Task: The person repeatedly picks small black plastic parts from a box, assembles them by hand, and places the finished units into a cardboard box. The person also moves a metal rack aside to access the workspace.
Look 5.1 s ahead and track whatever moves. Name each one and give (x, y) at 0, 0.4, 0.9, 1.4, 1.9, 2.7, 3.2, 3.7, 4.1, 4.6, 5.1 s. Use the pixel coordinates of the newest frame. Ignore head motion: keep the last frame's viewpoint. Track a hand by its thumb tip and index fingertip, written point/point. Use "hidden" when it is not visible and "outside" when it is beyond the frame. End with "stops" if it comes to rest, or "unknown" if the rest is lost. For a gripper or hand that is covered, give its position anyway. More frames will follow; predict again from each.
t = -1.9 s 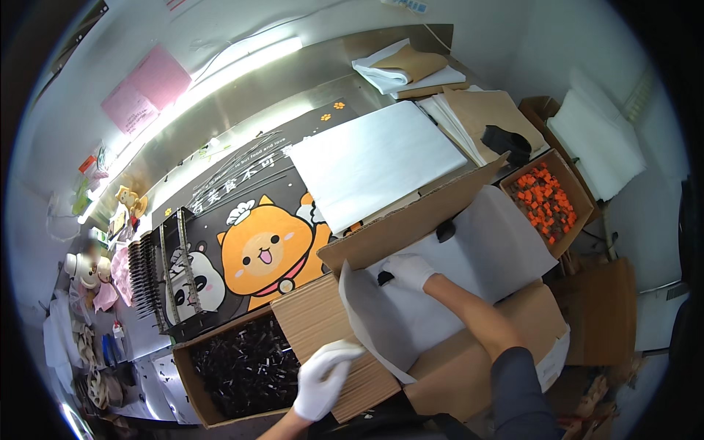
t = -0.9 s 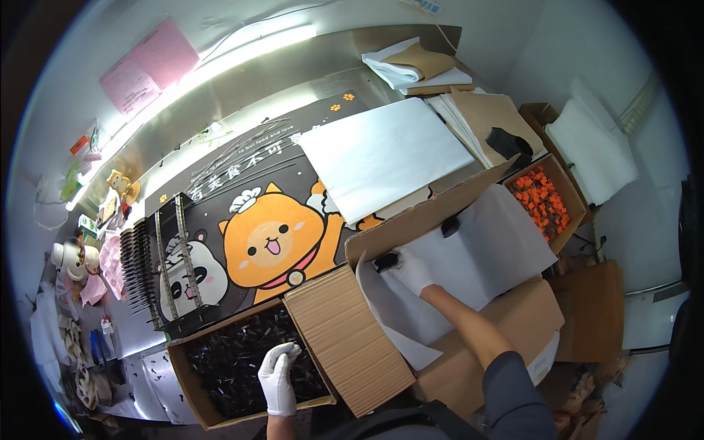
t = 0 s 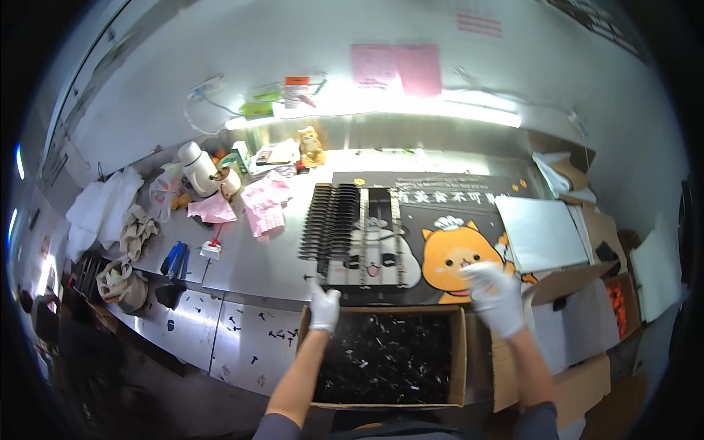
stack of black lenses: hidden hidden hidden (366, 260) (358, 302) (364, 225) (359, 241) (372, 236) (385, 248) (372, 229) (361, 214)
stack of black lenses: hidden hidden hidden (333, 268) (342, 305) hidden hidden (345, 243) (338, 253) hidden hidden
left hand: (333, 290)/(321, 272) (339, 264)/(335, 243) (346, 266)/(340, 258) (342, 257)/(345, 264) (350, 309)/(350, 299) (321, 239)/(329, 234) (347, 251)/(343, 243) (347, 247)/(343, 239) (349, 262)/(351, 257) (349, 326)/(353, 320) (334, 221)/(336, 219)
right hand: (479, 284)/(475, 274) (369, 263)/(369, 246) (361, 268)/(363, 264) (361, 256)/(358, 250) (350, 308)/(360, 301) (356, 234)/(363, 235) (356, 247)/(366, 241) (365, 239)/(361, 244) (367, 254)/(367, 243) (351, 346)/(355, 353) (353, 216)/(361, 215)

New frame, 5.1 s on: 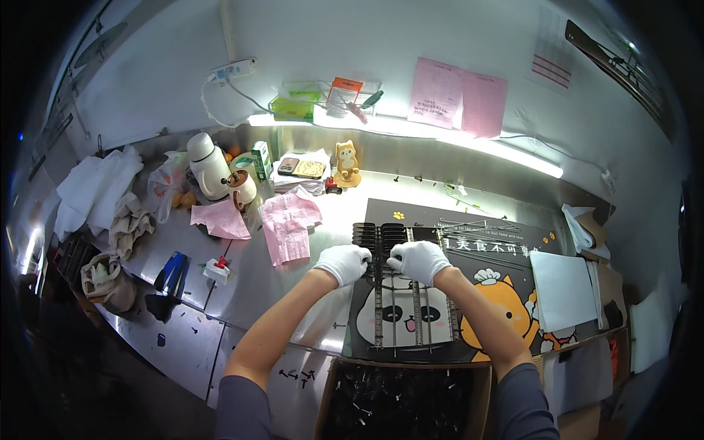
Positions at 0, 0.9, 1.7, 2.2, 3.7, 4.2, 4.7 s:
stack of black lenses: (396, 260) (395, 285) (404, 278) hidden (389, 253) (400, 268) (390, 269)
stack of black lenses: hidden (372, 274) (383, 303) hidden (376, 255) (376, 259) (362, 266)
left hand: (364, 264)/(365, 260) (372, 275)/(374, 264) (389, 307)/(389, 296) (390, 367)/(387, 377) (377, 266)/(375, 256) (379, 259)/(378, 248) (379, 266)/(380, 263)
right hand: (388, 263)/(394, 260) (384, 277)/(384, 287) (396, 281)/(391, 278) (393, 368)/(395, 362) (387, 262)/(389, 257) (389, 260)/(387, 267) (387, 278)/(385, 267)

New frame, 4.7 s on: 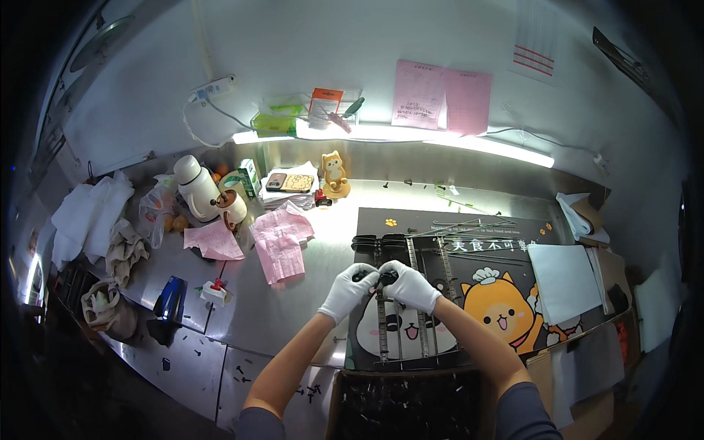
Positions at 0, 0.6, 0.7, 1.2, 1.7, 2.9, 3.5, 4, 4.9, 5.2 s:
stack of black lenses: (388, 277) (421, 235) (395, 214) (387, 250) (386, 261) (409, 366) (424, 403) (427, 404) (430, 418) (452, 414)
stack of black lenses: (360, 276) (340, 247) (344, 223) (376, 252) (379, 262) (384, 370) (407, 410) (415, 405) (406, 422) (427, 424)
left hand: (377, 275)/(378, 271) (361, 253)/(359, 249) (359, 225)/(356, 226) (373, 267)/(372, 260) (371, 265)/(371, 260) (400, 368)/(397, 358) (413, 404)/(417, 400) (423, 411)/(420, 406) (410, 421)/(416, 417) (439, 420)/(444, 414)
right hand: (386, 286)/(383, 275) (409, 247)/(410, 246) (386, 225)/(389, 222) (388, 270)/(387, 258) (397, 271)/(393, 263) (411, 380)/(401, 362) (424, 408)/(422, 397) (424, 407)/(423, 399) (423, 427)/(422, 418) (438, 417)/(439, 403)

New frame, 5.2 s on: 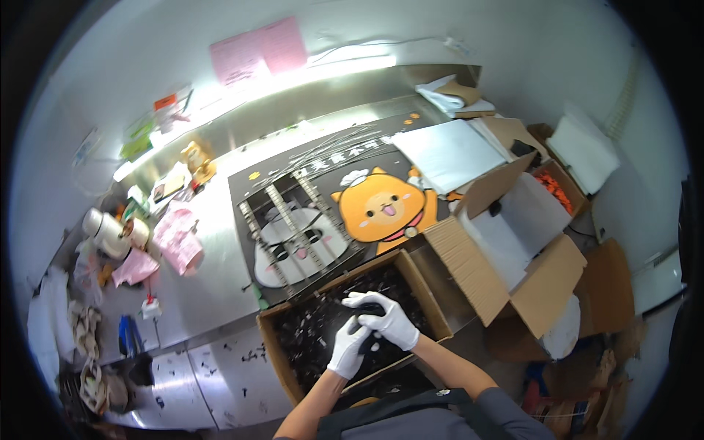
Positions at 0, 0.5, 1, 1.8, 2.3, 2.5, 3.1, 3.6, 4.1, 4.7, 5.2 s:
metal rack with notched rails: (293, 229) (293, 229) (293, 229) (293, 229) (293, 229) (293, 229) (293, 229) (300, 224) (317, 294) (345, 320) (344, 337)
stack of black lenses: (371, 311) (513, 218) (487, 218) (486, 218) (497, 212) stops
stack of black lenses: (360, 332) (464, 246) hidden hidden (499, 202) (488, 216) (452, 241) hidden hidden hidden hidden
thin metal rods: hidden hidden hidden hidden hidden hidden hidden hidden hidden (446, 284) (433, 240)
left hand: (368, 323)/(372, 317) (480, 252)/(479, 228) (485, 231)/(479, 228) (485, 239)/(486, 233) (508, 205)/(509, 193) (492, 201)/(482, 187) (352, 302)/(348, 291) (320, 319)/(321, 306) (313, 286)/(308, 259) (352, 318)/(327, 272) (362, 349)/(351, 306)
right hand: (361, 320)/(352, 305) (509, 224)/(508, 213) (491, 226)/(494, 211) (486, 228)/(493, 213) (502, 213)/(495, 208) (491, 222)/(479, 217) (461, 249)/(460, 240) (298, 240)/(308, 224) (342, 301)/(334, 296) (497, 241)/(491, 251) (471, 202)/(467, 212)

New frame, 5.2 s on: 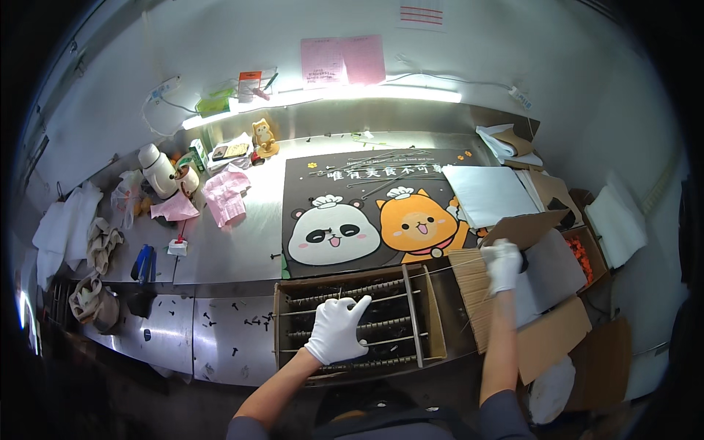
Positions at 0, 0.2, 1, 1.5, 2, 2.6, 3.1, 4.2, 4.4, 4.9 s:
metal rack with notched rails: (352, 321) (346, 320) (333, 333) outside outside outside hidden hidden hidden hidden
metal rack loaded with black lenses: hidden hidden hidden hidden hidden hidden (203, 363) (322, 219) (315, 212) (313, 211)
thin metal rods: (456, 265) (512, 272) (357, 173) hidden hidden hidden (394, 157) stops
left hand: (363, 340)/(367, 297) (362, 333)/(365, 292) (342, 339)/(320, 294) outside outside outside (206, 392)/(169, 379) (255, 240)/(262, 233) (287, 274)/(289, 258) (339, 246)/(337, 224)
right hand: (499, 240)/(494, 248) (581, 229)/(572, 229) (375, 190)/(369, 178) (327, 190)/(320, 186) (310, 419)/(303, 419) (340, 434)/(337, 432) (336, 382)/(327, 377) (359, 269)/(367, 264) (369, 262)/(374, 254) (366, 243)/(365, 225)

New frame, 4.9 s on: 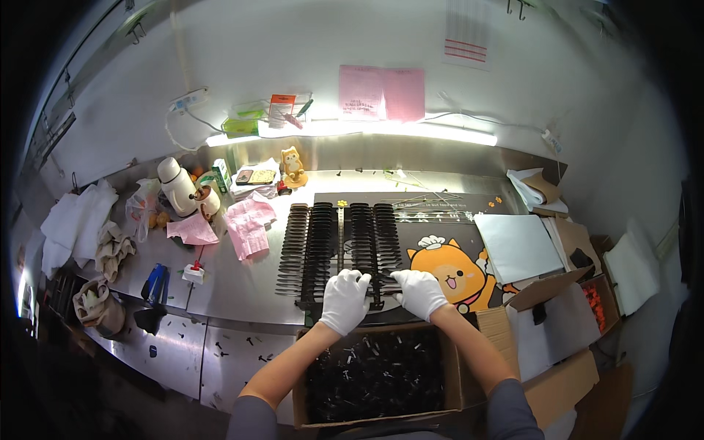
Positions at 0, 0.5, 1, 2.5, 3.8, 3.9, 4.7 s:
handful of black lenses: hidden hidden (376, 300) (352, 307) (374, 378) (373, 376) (371, 273)
left hand: (367, 297)/(367, 276) (369, 299)/(370, 277) (368, 305)/(368, 291) (367, 304)/(364, 309) (379, 369)/(377, 363) (378, 368)/(377, 363) (368, 275)/(370, 272)
right hand: (394, 296)/(395, 278) (393, 300)/(390, 282) (385, 308)/(391, 301) (368, 306)/(369, 302) (388, 358)/(392, 362) (392, 357)/(397, 360) (388, 273)/(387, 269)

